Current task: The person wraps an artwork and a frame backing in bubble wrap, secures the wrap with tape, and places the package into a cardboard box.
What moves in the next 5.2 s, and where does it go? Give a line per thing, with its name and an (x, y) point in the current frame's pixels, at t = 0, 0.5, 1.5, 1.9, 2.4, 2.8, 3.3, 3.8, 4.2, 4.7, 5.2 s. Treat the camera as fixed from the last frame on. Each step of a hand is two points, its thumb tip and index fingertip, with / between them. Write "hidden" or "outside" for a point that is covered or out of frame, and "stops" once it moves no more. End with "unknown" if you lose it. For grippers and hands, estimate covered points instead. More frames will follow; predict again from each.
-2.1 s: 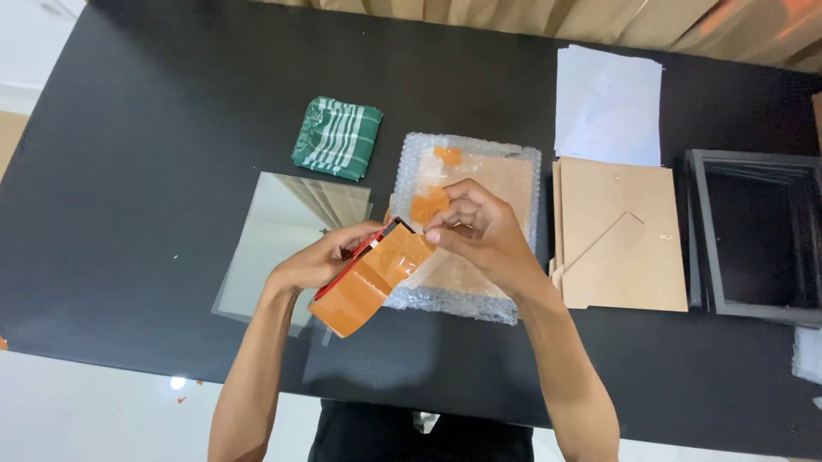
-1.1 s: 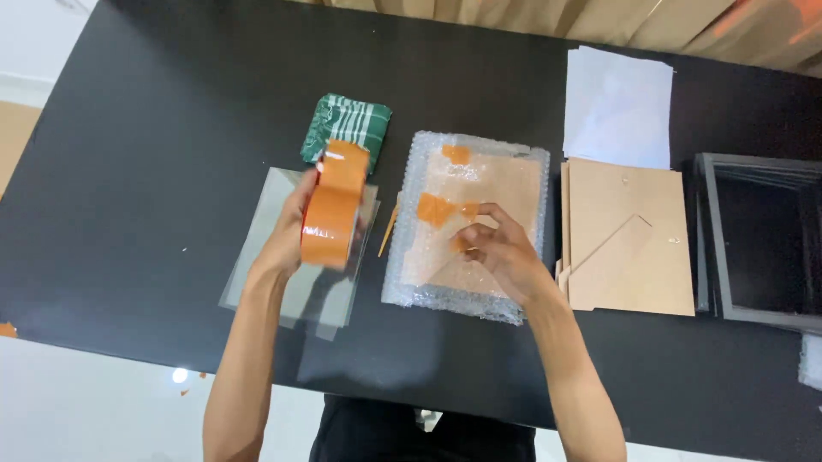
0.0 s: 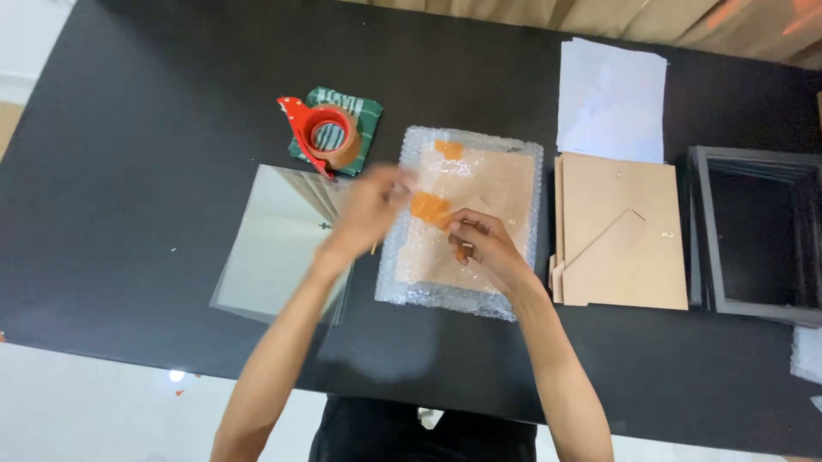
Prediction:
small piece of orange tape: (460, 252) (433, 239) (435, 236) (417, 252) (409, 256) (408, 254) (413, 259) (419, 264) (417, 264) (418, 257) (411, 262)
left hand: (395, 172)/(400, 168) (432, 243)/(430, 240) (394, 236)/(398, 223) (405, 296)/(405, 280) (402, 293)/(414, 277) (402, 282)/(411, 267) (417, 263)/(409, 268) (408, 259)/(415, 254) (414, 269)/(419, 264) (413, 262)/(416, 260) (406, 280)/(408, 279)
right hand: (450, 222)/(445, 224) (436, 248)/(435, 251) (441, 240)/(440, 242) (426, 251)/(425, 257) (411, 257)/(414, 259) (413, 258)/(419, 260) (437, 242)/(438, 259) (434, 252)/(425, 242) (436, 252)/(427, 236) (428, 250)/(424, 234) (415, 278)/(414, 262)

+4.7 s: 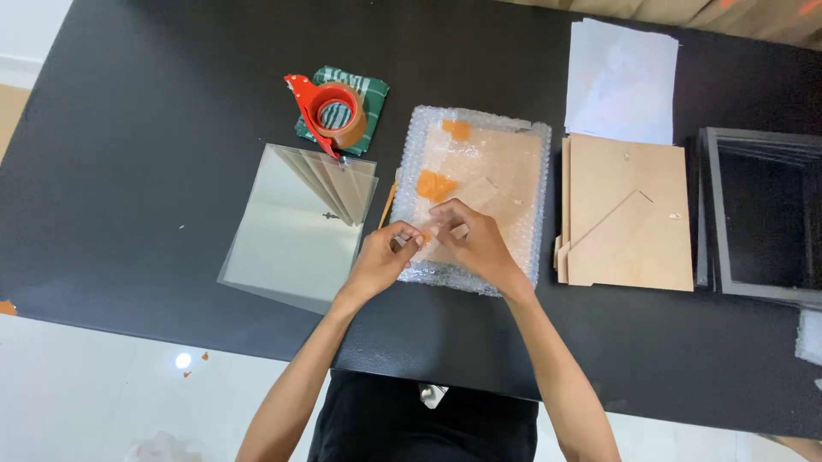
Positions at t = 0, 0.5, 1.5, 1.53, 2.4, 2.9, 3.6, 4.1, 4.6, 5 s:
bubble-wrapped picture frame: (470, 200) (470, 200) (470, 200) (470, 200) (470, 200) (472, 199) (481, 188) (516, 122) (553, 104) (684, 97)
left hand: (418, 241)/(422, 240) (412, 259)/(414, 259) (410, 244)/(399, 239) (410, 244)/(398, 239) (398, 218)/(396, 215) (416, 204)/(405, 196) (427, 184)/(411, 195) (465, 111)/(433, 120) (492, 79)/(470, 95) (612, 97)/(583, 101)
right hand: (434, 229)/(429, 213) (421, 257)/(420, 242) (417, 241)/(424, 240) (417, 241)/(424, 240) (436, 215)/(441, 182) (520, 214)/(548, 198) (523, 198)/(552, 198) (579, 130)/(612, 140) (625, 120)/(641, 139) (795, 114)/(786, 120)

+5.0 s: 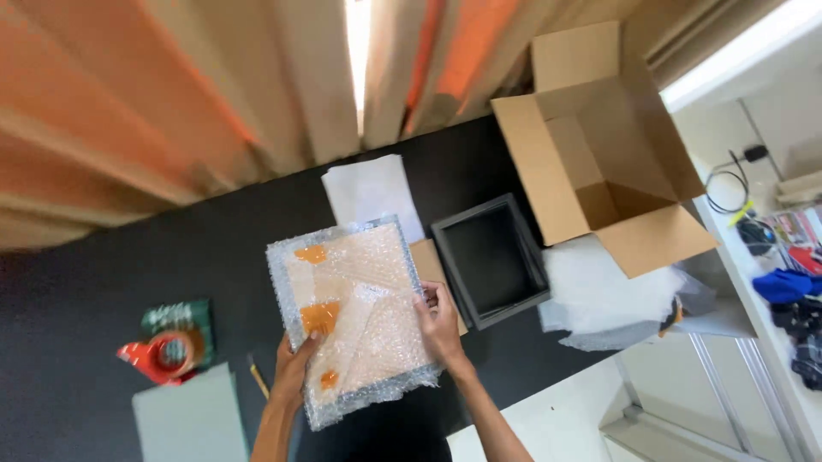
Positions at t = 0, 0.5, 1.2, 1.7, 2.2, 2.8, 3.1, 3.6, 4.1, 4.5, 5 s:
bubble-wrapped picture frame: (353, 318) (474, 240) (513, 222) (472, 219) (338, 296) (208, 387) (190, 414) (138, 436) (116, 451) outside (73, 460)
open cardboard box: (600, 154) (600, 154) (615, 160) (622, 155) (598, 217) (487, 332) (400, 314) (261, 252) (214, 257) (218, 240) (228, 233)
left hand: (318, 332)/(313, 320) (456, 232)/(442, 232) (489, 216)/(477, 215) (448, 218)/(437, 221) (296, 311)/(292, 295) (145, 436)/(155, 410) outside/(127, 426) outside outside outside outside
right hand: (414, 297)/(421, 285) (536, 238)/(524, 242) (582, 219)/(584, 216) (603, 220)/(606, 214) (576, 310)/(583, 292) (472, 448)/(484, 423) (424, 427)/(424, 406) (344, 328)/(345, 314) (298, 311)/(294, 299) (301, 287)/(300, 277) (314, 278)/(311, 267)

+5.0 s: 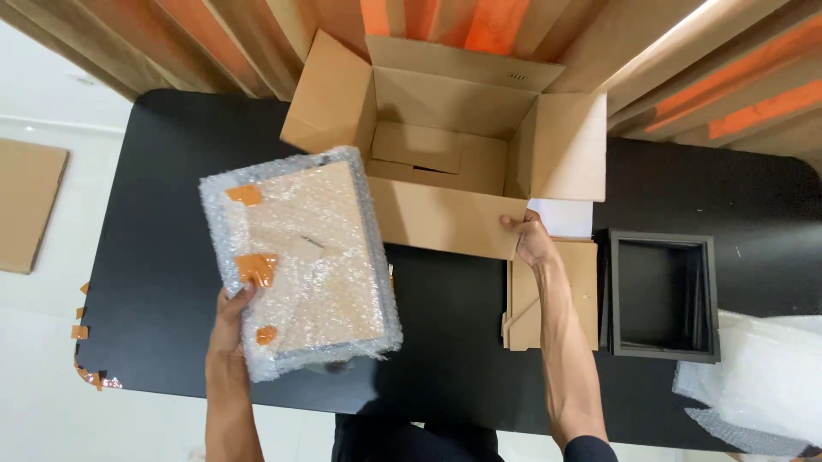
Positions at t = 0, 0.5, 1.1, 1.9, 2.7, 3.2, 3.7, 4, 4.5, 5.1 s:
bubble-wrapped picture frame: (303, 262) (384, 255) (438, 185) (436, 119) (447, 122) (441, 132) (435, 153) (434, 163) (431, 176) (440, 157)
left hand: (258, 279)/(258, 266) (337, 260)/(332, 252) (401, 187)/(394, 177) (449, 170)/(444, 179) (443, 135)/(450, 148) (438, 145)/(438, 152) (438, 182)/(440, 189) (432, 192)/(432, 199) (432, 213)/(435, 219) (417, 146)/(421, 136)
right hand: (499, 219)/(498, 207) (537, 233)/(543, 229) (493, 188)/(504, 178) (461, 72)/(459, 72) (450, 81)/(453, 71) (439, 95)/(438, 82) (438, 115)/(440, 101) (438, 132)/(439, 111) (439, 147)/(440, 124) (466, 141)/(475, 150)

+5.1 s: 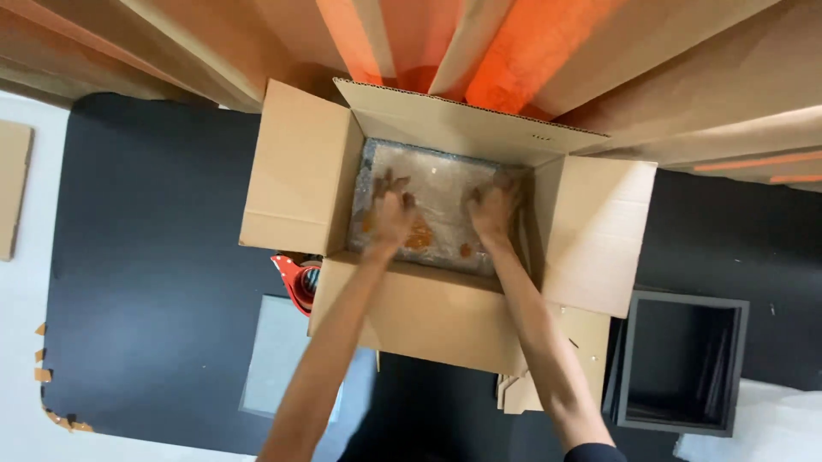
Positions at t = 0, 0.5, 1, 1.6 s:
left hand: (408, 194)/(414, 180) (376, 201)/(375, 175) (378, 222)/(382, 199) (334, 221)/(334, 221)
right hand: (469, 189)/(480, 197) (473, 198)/(494, 184) (502, 228)/(503, 211) (534, 250)/(536, 243)

